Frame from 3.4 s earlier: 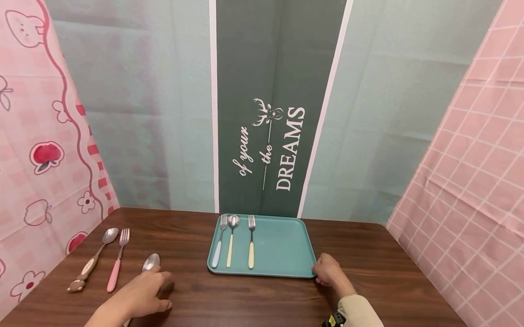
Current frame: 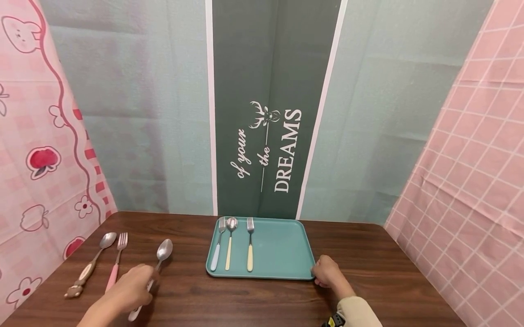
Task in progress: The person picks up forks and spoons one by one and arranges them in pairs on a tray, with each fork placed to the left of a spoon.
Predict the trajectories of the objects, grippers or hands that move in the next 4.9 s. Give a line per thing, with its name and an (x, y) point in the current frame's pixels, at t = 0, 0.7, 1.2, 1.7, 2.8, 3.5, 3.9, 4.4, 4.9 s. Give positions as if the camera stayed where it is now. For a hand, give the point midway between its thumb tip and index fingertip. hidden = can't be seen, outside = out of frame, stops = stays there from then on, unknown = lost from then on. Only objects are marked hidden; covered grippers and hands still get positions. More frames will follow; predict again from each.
spoon with white patterned handle: (152, 277) (174, 268) (182, 263) (194, 261) (208, 258) (221, 254) (231, 251) (242, 251) (248, 250)
left hand: (154, 293) (176, 283) (185, 279) (196, 277) (212, 273) (226, 268) (238, 264) (250, 263) (255, 263)

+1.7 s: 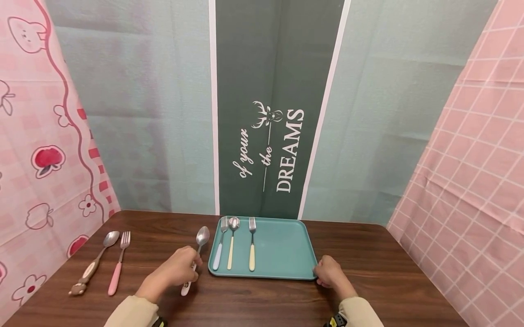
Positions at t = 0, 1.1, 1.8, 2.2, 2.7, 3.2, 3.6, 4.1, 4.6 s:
spoon with white patterned handle: (196, 260) (210, 257) (223, 254) (233, 250) (244, 250) (250, 249) (254, 248) (259, 245) (261, 244)
left hand: (198, 276) (214, 272) (228, 268) (240, 264) (252, 263) (257, 262) (261, 261) (267, 257) (269, 255)

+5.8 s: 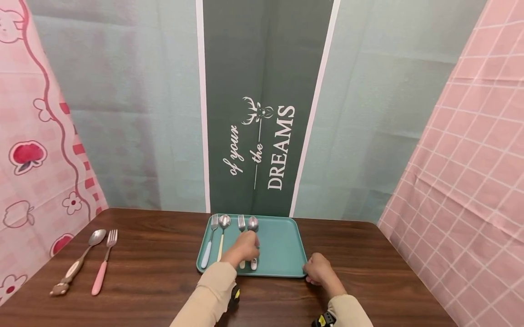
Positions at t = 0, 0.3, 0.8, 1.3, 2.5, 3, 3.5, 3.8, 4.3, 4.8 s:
left hand: (258, 254) (259, 250) (261, 251) (261, 250) (260, 247) (247, 249) (224, 247) (215, 249) (193, 253) (179, 253)

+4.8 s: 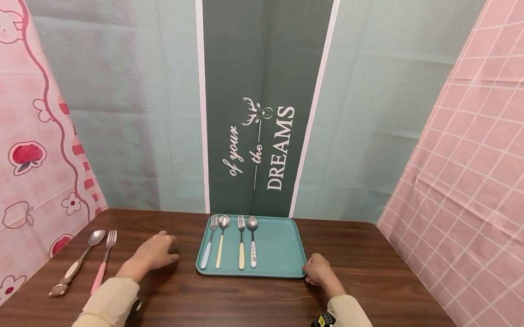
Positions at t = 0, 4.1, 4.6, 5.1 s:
fork with pink handle: (105, 262) hidden hidden (141, 251)

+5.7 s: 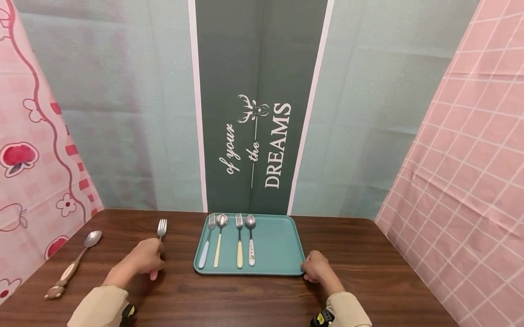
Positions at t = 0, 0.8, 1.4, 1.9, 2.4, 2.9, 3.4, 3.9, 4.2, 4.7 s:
fork with pink handle: (159, 249) (176, 242) (189, 239) (198, 239) (209, 238) (216, 237) (228, 238) (240, 239) (247, 238) (256, 237)
left hand: (161, 266) (178, 259) (194, 254) (202, 256) (212, 254) (221, 253) (230, 255) (243, 257) (251, 256) (260, 255)

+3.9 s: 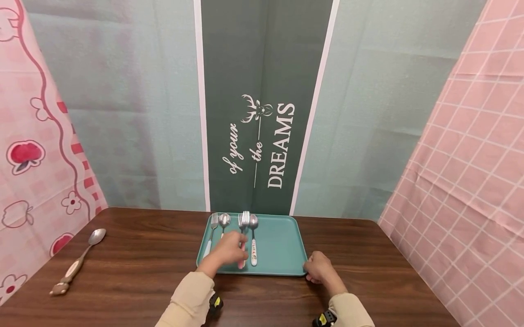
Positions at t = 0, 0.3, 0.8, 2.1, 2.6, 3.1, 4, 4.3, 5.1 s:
fork with pink handle: (243, 239) (249, 238) (259, 237) (273, 243) stops
left hand: (246, 257) (253, 256) (263, 255) (279, 260) (279, 259) (282, 259) (285, 257) (281, 258) (278, 256)

